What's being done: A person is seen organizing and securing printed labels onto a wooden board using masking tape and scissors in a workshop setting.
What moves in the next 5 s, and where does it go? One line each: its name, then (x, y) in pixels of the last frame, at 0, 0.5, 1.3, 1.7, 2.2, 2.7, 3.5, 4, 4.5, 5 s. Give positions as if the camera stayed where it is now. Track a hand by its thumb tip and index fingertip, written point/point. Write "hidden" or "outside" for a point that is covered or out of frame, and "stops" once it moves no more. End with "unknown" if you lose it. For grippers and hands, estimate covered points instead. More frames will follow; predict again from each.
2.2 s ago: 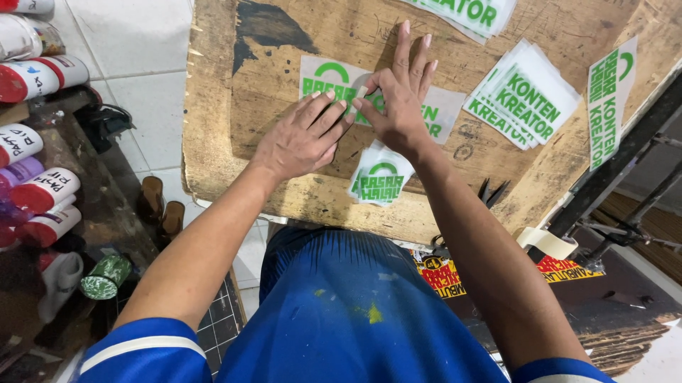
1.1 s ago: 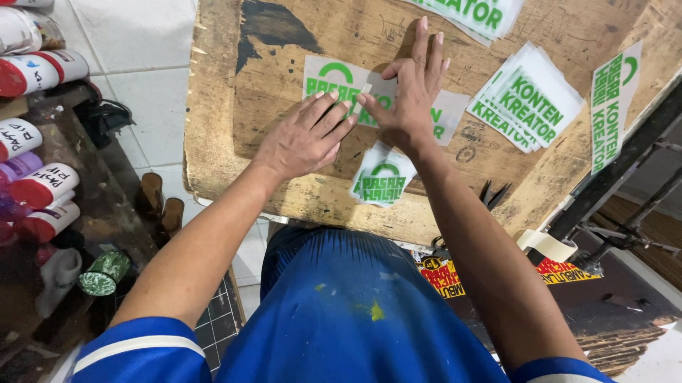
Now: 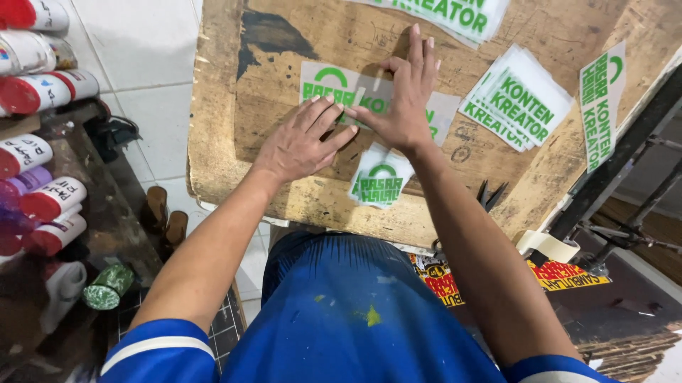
taped Pasar Halal Konten Kreator label: (378, 103) (376, 103) (375, 116) (362, 106) (361, 96) outside outside stops
small green Pasar Halal logo label: (379, 181) (379, 181) (379, 181) (379, 181) (379, 181) (379, 181) (379, 181) (382, 182) (366, 140) (325, 115)
green Konten Kreator text label: (529, 99) (529, 99) (529, 99) (529, 99) (529, 99) (529, 99) (529, 99) (528, 108) (528, 130) (404, 126)
left hand: (335, 152)/(353, 127) (306, 131)/(293, 94) (293, 122)/(273, 84) (296, 127)/(268, 82) (296, 127)/(265, 83) (302, 120)/(263, 81) (356, 180)/(361, 161) (395, 194)/(391, 176) (376, 158)/(376, 136) (325, 123)/(329, 97)
right hand: (341, 107)/(377, 68) (389, 129)/(414, 83) (393, 129)/(406, 94) (392, 105)/(413, 51) (405, 114)/(412, 87) (468, 2)/outside (540, 156)/(560, 143) (536, 125)/(559, 113) (532, 160)/(542, 146) (413, 149)/(428, 125)

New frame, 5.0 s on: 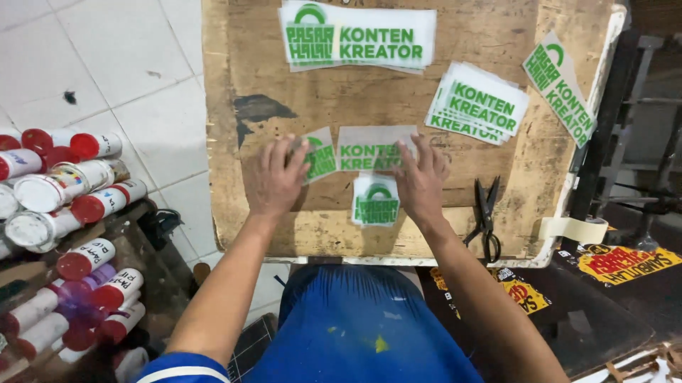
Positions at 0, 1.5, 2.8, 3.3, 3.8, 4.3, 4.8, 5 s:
left hand: (309, 162)/(308, 141) (318, 196)/(319, 162) (318, 197)/(319, 163) (317, 197)/(320, 164) (317, 197)/(320, 164) (317, 197)/(325, 170) stops
right hand: (393, 165)/(398, 141) (369, 188)/(374, 156) stops

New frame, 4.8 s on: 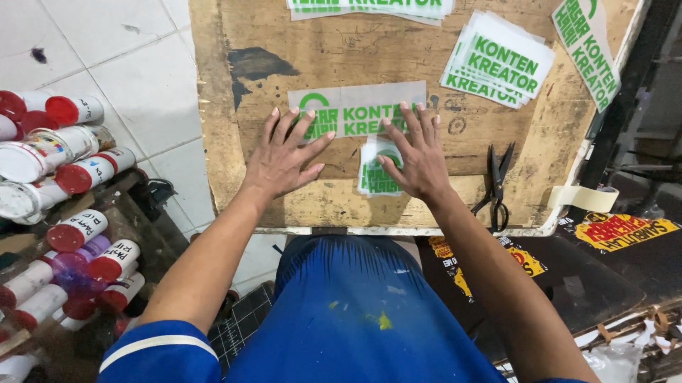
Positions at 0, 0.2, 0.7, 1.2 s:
small green Pasar Halal logo label: (314, 114) (314, 113) (326, 116) (412, 138)
left hand: (324, 164)/(333, 134) (323, 164)/(333, 134) (340, 158)/(331, 119) (525, 206)/(529, 187)
right hand: (377, 156)/(383, 120) (377, 155)/(383, 122) (460, 166)/(472, 148) (484, 225)/(510, 212)

